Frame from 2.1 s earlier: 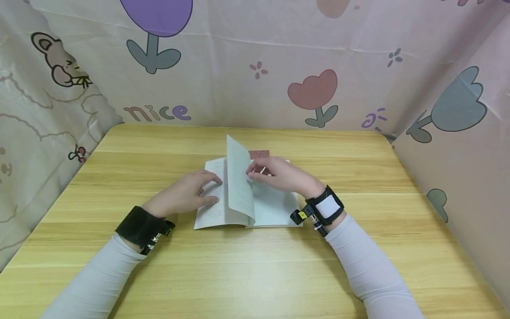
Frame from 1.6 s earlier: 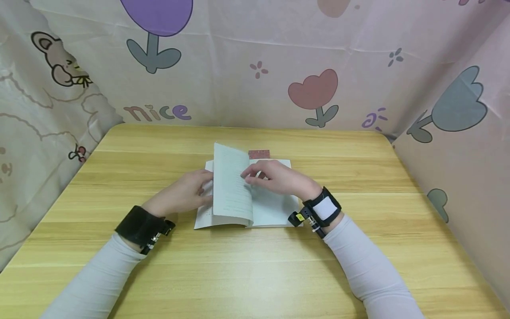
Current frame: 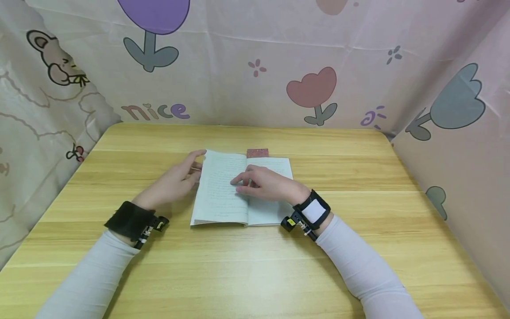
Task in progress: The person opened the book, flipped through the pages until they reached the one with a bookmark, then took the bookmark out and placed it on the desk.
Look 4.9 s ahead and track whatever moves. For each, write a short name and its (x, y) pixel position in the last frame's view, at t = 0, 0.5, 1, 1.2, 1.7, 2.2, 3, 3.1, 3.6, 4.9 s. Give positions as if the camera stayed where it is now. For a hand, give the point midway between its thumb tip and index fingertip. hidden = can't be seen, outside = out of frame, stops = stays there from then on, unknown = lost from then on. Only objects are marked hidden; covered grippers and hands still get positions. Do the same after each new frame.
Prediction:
left hand: (197, 162) (210, 182) (213, 194) stops
right hand: (229, 189) (229, 189) (239, 180) (253, 170) (274, 165) (275, 166) (279, 164) (280, 164) (280, 159) (252, 160)

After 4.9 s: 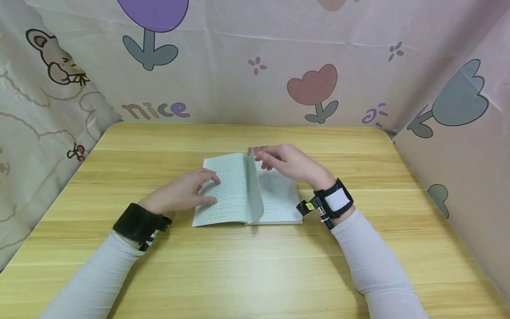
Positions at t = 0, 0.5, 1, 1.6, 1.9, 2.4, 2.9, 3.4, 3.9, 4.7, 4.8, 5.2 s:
left hand: (211, 195) (209, 195) (203, 187) (201, 180) (200, 187) (207, 177) (219, 192) stops
right hand: (252, 158) (241, 177) (237, 184) (234, 189) (234, 190) (233, 192) (234, 190) (254, 168) (276, 157) (279, 159) (279, 157) (277, 148)

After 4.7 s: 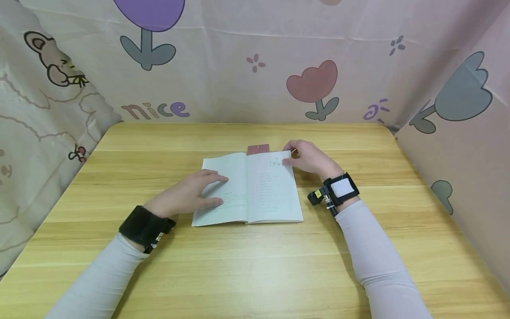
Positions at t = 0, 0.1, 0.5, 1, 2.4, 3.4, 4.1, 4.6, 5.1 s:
right hand: (279, 157) (279, 155) (276, 146) (265, 145) (237, 180) (235, 186) (233, 190) stops

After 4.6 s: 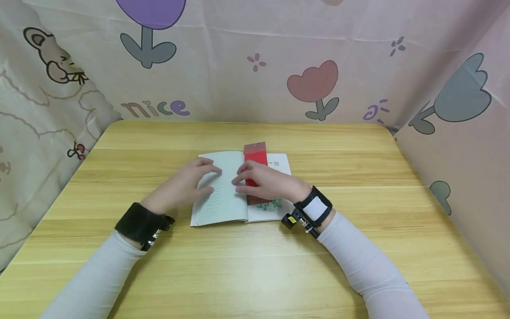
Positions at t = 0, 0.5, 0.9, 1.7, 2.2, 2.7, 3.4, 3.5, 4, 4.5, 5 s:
red bookmark with patterned ends: (257, 173) (257, 173) (257, 173) (255, 172) (254, 172) (253, 171) (254, 171) (254, 170) (258, 166) (264, 159) (274, 151)
left hand: (212, 183) (219, 192) (218, 192) unknown
right hand: (230, 191) (229, 191) (243, 169) (262, 160) (258, 165) (257, 164) (257, 163) (257, 162) (260, 158) (267, 151) (279, 143)

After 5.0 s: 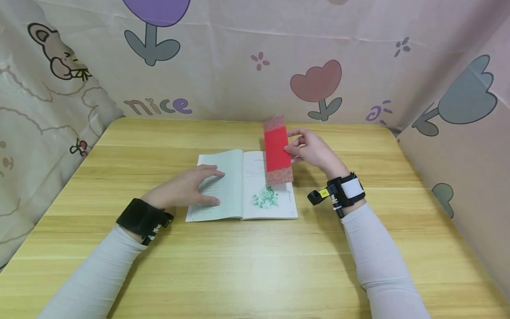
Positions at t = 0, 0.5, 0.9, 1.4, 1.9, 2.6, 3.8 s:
red bookmark with patterned ends: (277, 151) (286, 147) (293, 145) (299, 146) (305, 151) (308, 158) hidden
right hand: (281, 142) (290, 139) (297, 137) (303, 139) (310, 144) (313, 151) unknown

